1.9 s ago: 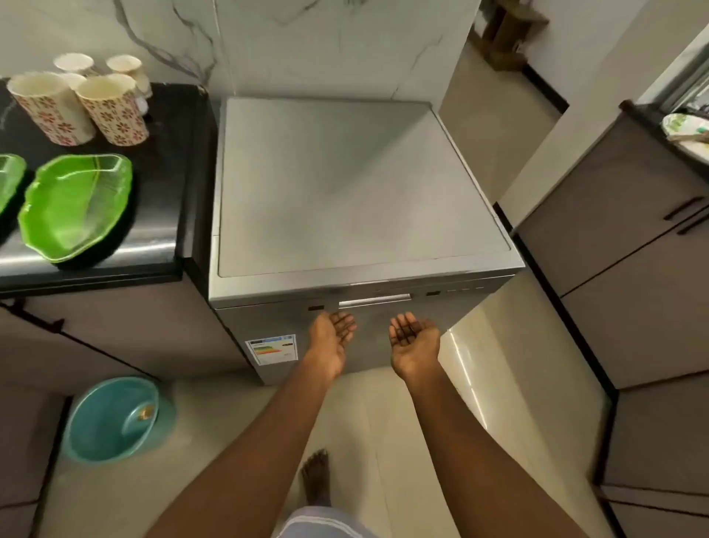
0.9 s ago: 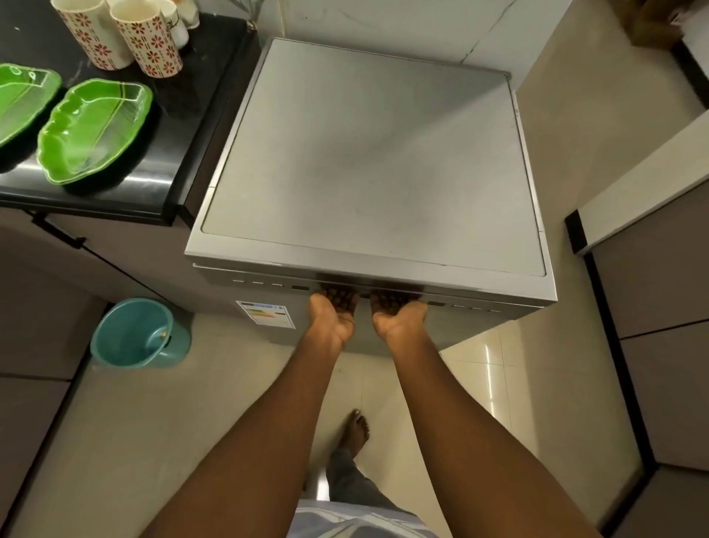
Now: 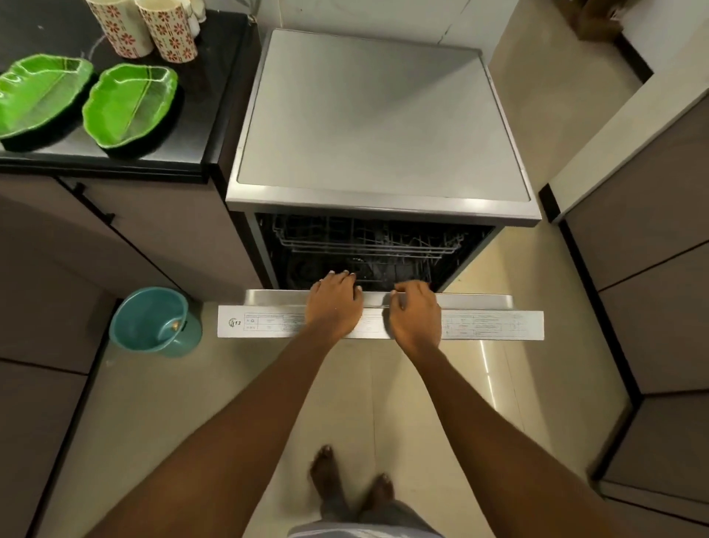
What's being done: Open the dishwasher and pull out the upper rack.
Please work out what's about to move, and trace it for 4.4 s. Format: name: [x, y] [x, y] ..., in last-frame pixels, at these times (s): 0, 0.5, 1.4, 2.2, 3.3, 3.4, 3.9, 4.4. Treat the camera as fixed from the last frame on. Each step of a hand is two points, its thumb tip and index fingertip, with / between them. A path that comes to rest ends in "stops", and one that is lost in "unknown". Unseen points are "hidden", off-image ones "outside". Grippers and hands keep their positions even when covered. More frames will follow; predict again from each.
silver dishwasher door: [377, 304] [370, 347] [354, 404] [352, 396] [353, 402] stops
left hand: [356, 286]/[350, 273] [350, 362]/[349, 354] [334, 506]/[333, 488] [340, 497]/[334, 477] [336, 332]/[330, 310] [340, 309]/[334, 287] [330, 255]/[334, 241] [332, 273]/[338, 267]
right hand: [397, 294]/[397, 289] [383, 363]/[382, 357] [361, 510]/[363, 487] [361, 499]/[361, 483] [376, 338]/[377, 320] [377, 317]/[379, 298] [371, 256]/[376, 241] [380, 269]/[377, 269]

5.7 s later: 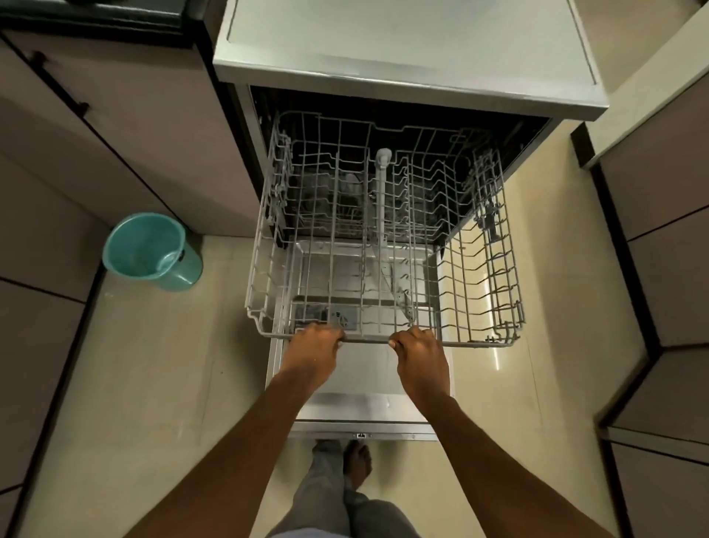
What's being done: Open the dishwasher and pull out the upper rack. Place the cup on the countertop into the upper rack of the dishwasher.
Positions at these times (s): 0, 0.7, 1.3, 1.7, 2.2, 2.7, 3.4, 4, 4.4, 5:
cream mug with red flowers: hidden outside outside outside outside outside outside outside outside [64, 50]
cream mug with red flowers: hidden outside outside outside outside outside outside outside outside [157, 91]
left hand: [338, 339]/[341, 335] [244, 300]/[226, 257] outside outside outside outside outside outside outside [70, 49]/[96, 51]
right hand: [397, 341]/[393, 342] [355, 278]/[352, 273] outside/[5, 1] outside outside outside outside outside outside [153, 116]/[228, 108]

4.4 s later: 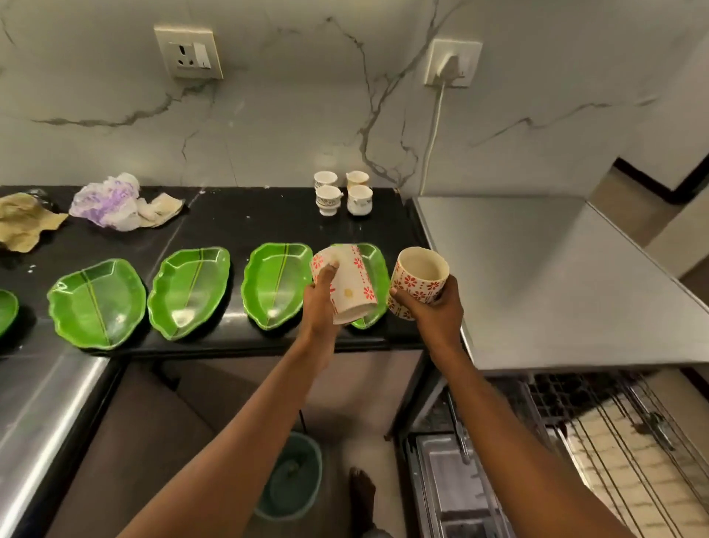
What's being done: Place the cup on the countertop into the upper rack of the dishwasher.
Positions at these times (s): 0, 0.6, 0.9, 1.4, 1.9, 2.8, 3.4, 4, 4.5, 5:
cream mug with red flowers: [346, 284] [458, 420] [518, 460] [542, 482] [508, 485] stops
cream mug with red flowers: [418, 282] [545, 452] outside outside outside stops
left hand: [337, 266]/[343, 271] [481, 432]/[440, 400] [549, 477]/[509, 428] [565, 516]/[550, 454] [521, 514]/[529, 469] [516, 498]/[522, 453] [468, 398]/[458, 364] [360, 259]/[348, 232] [340, 212]/[321, 194] [341, 193]/[322, 183]
right hand: [393, 292]/[428, 270] [521, 463]/[558, 440] outside/[641, 529] outside outside/[554, 526] outside/[561, 513] [522, 397]/[520, 377] [395, 262]/[399, 246] [371, 215]/[378, 200] [351, 200]/[366, 181]

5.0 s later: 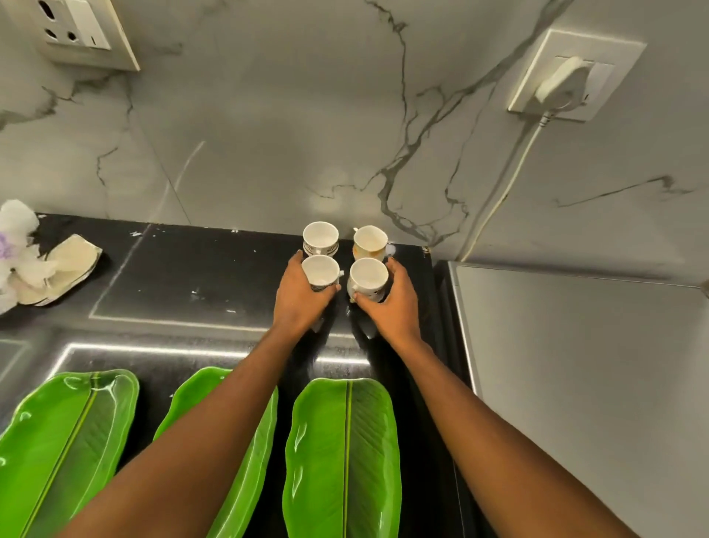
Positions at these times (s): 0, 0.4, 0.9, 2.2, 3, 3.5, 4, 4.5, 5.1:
small white footed teacup with patterned rim: [320, 274] [314, 284] [308, 372] outside outside outside outside outside outside
small white teacup with flower motif: [368, 278] [371, 290] [395, 378] outside outside outside outside outside outside
left hand: [340, 283]/[312, 256] [336, 297]/[306, 266] [333, 404]/[289, 347] outside outside outside outside outside outside
right hand: [355, 295]/[383, 261] [357, 309]/[380, 275] [363, 407]/[409, 364] outside outside outside outside outside outside

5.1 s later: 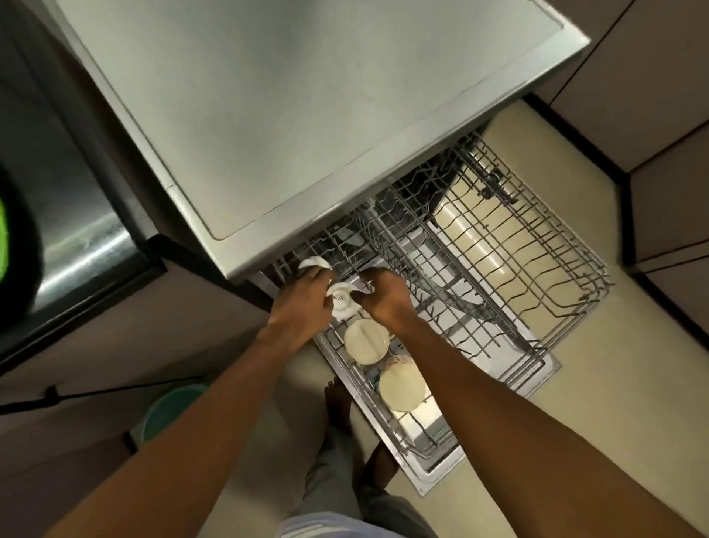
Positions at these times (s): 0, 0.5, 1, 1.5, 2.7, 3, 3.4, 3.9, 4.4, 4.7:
small white and orange teacup: outside outside outside outside outside outside outside outside [365, 443] [598, 491]
left hand: [329, 296]/[332, 276] [279, 361]/[272, 335] outside outside outside outside outside outside outside/[187, 498] outside/[430, 535]
right hand: [354, 294]/[361, 276] [353, 318]/[351, 303] [139, 248]/[139, 220] outside outside outside outside outside [329, 500]/[372, 416] outside/[595, 450]

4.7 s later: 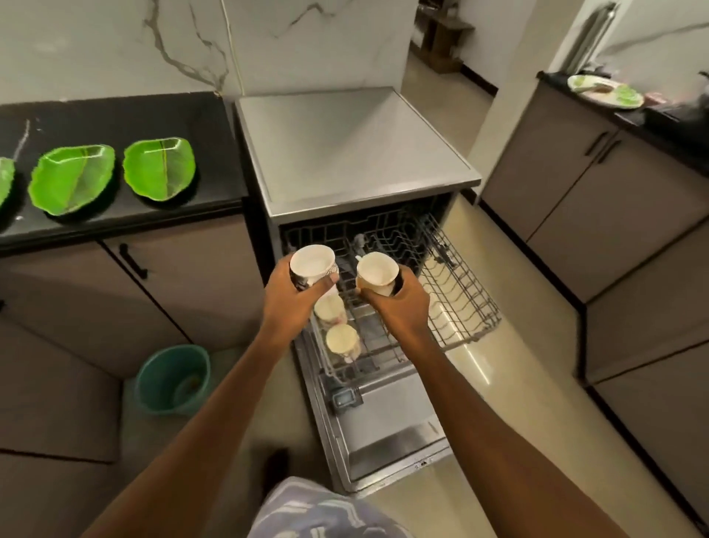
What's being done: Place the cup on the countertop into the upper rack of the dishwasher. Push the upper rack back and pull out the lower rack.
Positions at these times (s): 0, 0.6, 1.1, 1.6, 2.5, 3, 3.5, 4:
upper wire dishwasher rack: [388, 294] [388, 294] [388, 294] [388, 294] [388, 294] [388, 294] [385, 283] [361, 238]
small white teacup with dark pattern: [314, 267] [406, 282] [423, 267] [425, 294] stops
small white and orange teacup: [377, 274] [464, 300] [462, 292] [436, 316] stops
left hand: [335, 276]/[310, 255] [427, 290]/[402, 280] [433, 278]/[416, 263] [423, 309]/[425, 286] [425, 310]/[422, 294] [413, 350]/[425, 360] [389, 350]/[396, 347] [365, 287]/[365, 291]
right hand: [357, 288]/[382, 267] [447, 310]/[475, 301] [450, 301]/[464, 288] [429, 327]/[441, 307] [446, 318]/[452, 305] [460, 346]/[458, 346] [443, 332]/[442, 333] [410, 273]/[409, 277]

